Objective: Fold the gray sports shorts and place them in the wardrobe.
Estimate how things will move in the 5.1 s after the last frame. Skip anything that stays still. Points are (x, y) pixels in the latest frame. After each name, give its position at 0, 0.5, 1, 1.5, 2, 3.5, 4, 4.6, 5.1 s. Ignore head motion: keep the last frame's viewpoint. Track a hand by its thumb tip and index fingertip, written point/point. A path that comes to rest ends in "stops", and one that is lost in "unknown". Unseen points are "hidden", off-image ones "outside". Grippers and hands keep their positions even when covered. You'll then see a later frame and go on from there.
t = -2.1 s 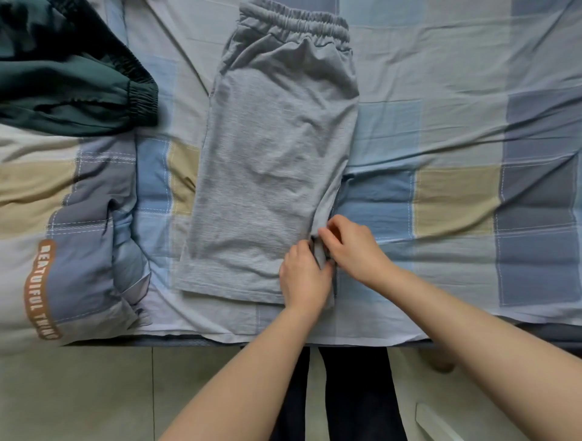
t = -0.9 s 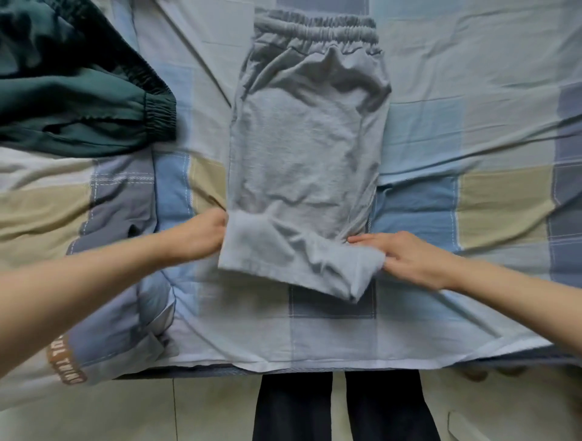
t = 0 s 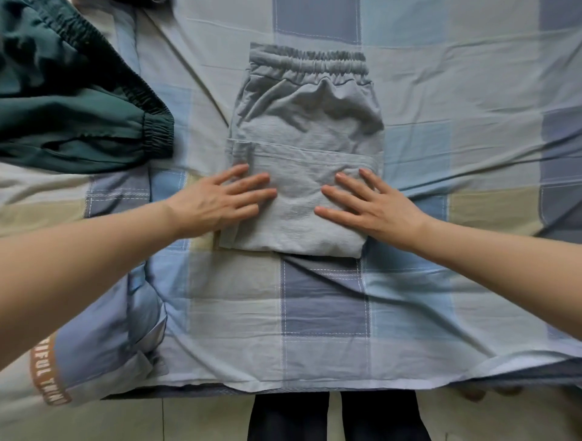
gray sports shorts: (305, 164) (308, 163) (322, 284) (310, 239) (310, 238) hidden hidden hidden hidden
left hand: (228, 207)/(245, 203) (226, 193)/(270, 175) (250, 302)/(244, 323) (231, 215)/(236, 242) (262, 227)/(241, 233) unknown
right hand: (359, 204)/(327, 202) (386, 206)/(358, 191) (404, 254)/(399, 278) (390, 203)/(383, 216) (376, 206)/(375, 220) unknown

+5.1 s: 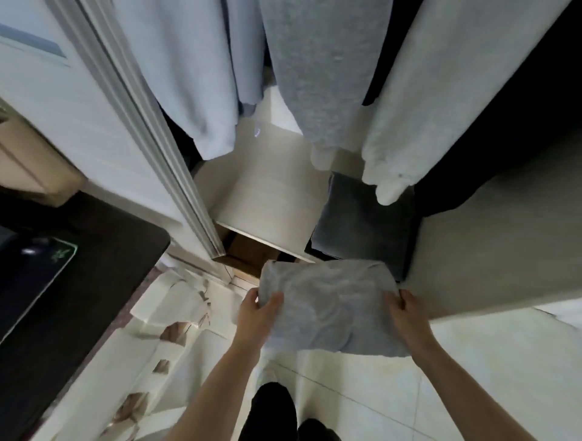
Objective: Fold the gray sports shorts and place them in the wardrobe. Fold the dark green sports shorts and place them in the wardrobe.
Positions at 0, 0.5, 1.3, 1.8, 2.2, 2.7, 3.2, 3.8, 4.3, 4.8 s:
gray sports shorts: (332, 307) (366, 229) (364, 238) (359, 234) (359, 234) (359, 234) hidden hidden hidden hidden
left hand: (280, 290)/(275, 290) (332, 215)/(323, 186) (326, 238)/(346, 221) (312, 262)/(325, 237) (260, 348)/(254, 329) outside unknown
right hand: (388, 292)/(388, 303) (420, 232)/(433, 231) (396, 261)/(398, 238) (386, 280)/(392, 256) (334, 331)/(327, 310) outside outside unknown

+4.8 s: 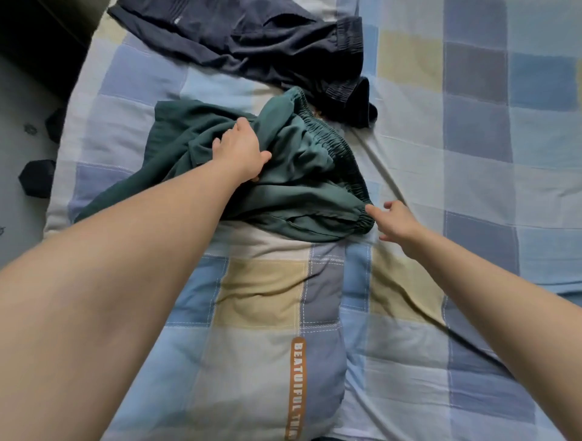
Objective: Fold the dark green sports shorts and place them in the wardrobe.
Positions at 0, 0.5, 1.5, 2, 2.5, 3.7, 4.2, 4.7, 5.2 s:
dark green sports shorts: (255, 177) (225, 186) (237, 286) outside hidden hidden hidden hidden (510, 329)
left hand: (266, 150)/(242, 130) (253, 248)/(246, 228) (186, 385)/(209, 370) unknown
right hand: (367, 204)/(383, 209) (345, 224)/(349, 209) (420, 440)/(369, 435) unknown

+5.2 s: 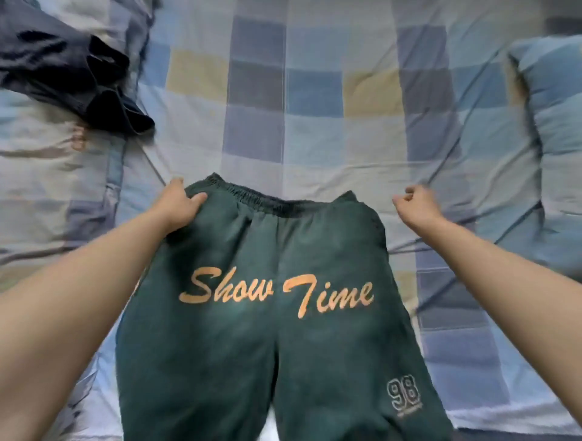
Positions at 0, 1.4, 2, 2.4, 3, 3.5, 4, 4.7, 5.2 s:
dark green sports shorts: (276, 314) (281, 269) (279, 269) (273, 267) (242, 276) (213, 278) (204, 271) (199, 254) (211, 253)
left hand: (206, 193)/(184, 186) (305, 284)/(317, 254) (356, 296)/(356, 308) (343, 317)/(334, 323) (257, 346)/(240, 353) (139, 365)/(121, 369) (143, 347)/(122, 352) (134, 319)/(126, 324) (123, 323)/(128, 329)
right hand: (392, 196)/(404, 191) (403, 274)/(409, 270) (383, 327)/(370, 320) (360, 190)/(368, 199) (314, 163)/(313, 164) (193, 179)/(201, 177) (221, 157)/(209, 147) (200, 134)/(196, 100) (278, 285)/(279, 291)

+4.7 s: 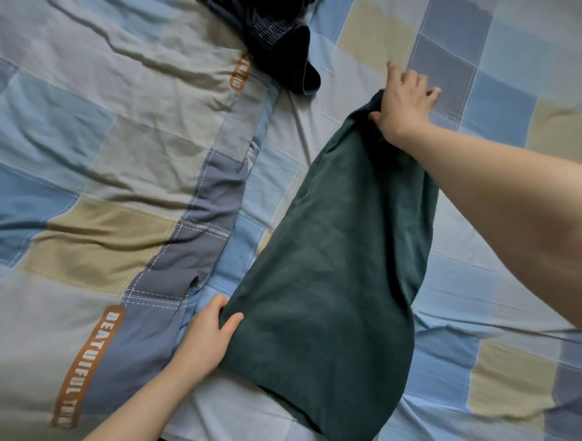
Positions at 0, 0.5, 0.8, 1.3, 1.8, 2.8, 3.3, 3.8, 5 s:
dark green sports shorts: (341, 264) (339, 261) (343, 263) (373, 298) (369, 287) (373, 294) (376, 292) (362, 282) (358, 275)
left hand: (239, 312)/(233, 317) (221, 310)/(223, 318) (248, 319)/(245, 316) (293, 405)/(289, 396) (284, 377)/(272, 369) (315, 387)/(312, 345) (465, 410)/(435, 364) (382, 403)/(379, 398) (285, 348)/(316, 347)
right hand: (377, 112)/(394, 69) (411, 327)/(406, 333) (379, 344)/(368, 343) (510, 392)/(521, 392) (452, 354)/(461, 372) (476, 430)/(464, 419) (448, 370)/(473, 383) (428, 387)/(394, 358) (404, 380)/(374, 363)

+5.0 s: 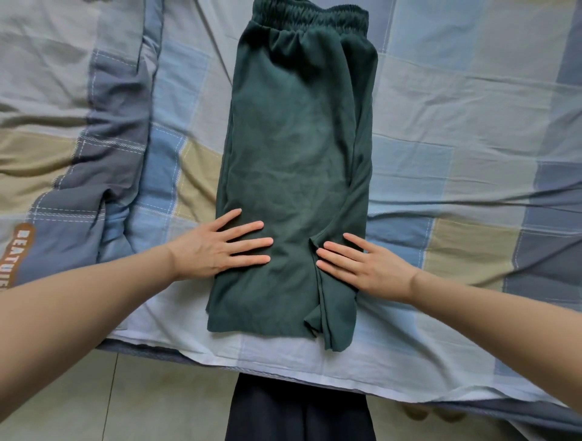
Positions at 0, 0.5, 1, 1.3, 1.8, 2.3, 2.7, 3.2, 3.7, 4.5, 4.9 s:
dark green sports shorts: (296, 173) (296, 161) (302, 160) (301, 173) (299, 167) (297, 165) (296, 222) (280, 216) (282, 214) (307, 241) outside
left hand: (229, 254)/(263, 250) (227, 201)/(236, 213) (217, 242)/(216, 242) (221, 260)/(209, 263) (229, 194)/(279, 203) (231, 189)/(275, 198) (233, 257)/(267, 258) (207, 231)/(208, 227) (196, 198)/(203, 231) (201, 211)/(213, 222) unknown
right hand: (351, 266)/(323, 257) (365, 214)/(350, 221) (378, 220)/(367, 222) (387, 248)/(379, 248) (394, 209)/(354, 202) (372, 198)/(333, 196) (380, 254)/(336, 259) (362, 198)/(357, 209) (362, 196)/(357, 208) (409, 208)/(385, 220) outside

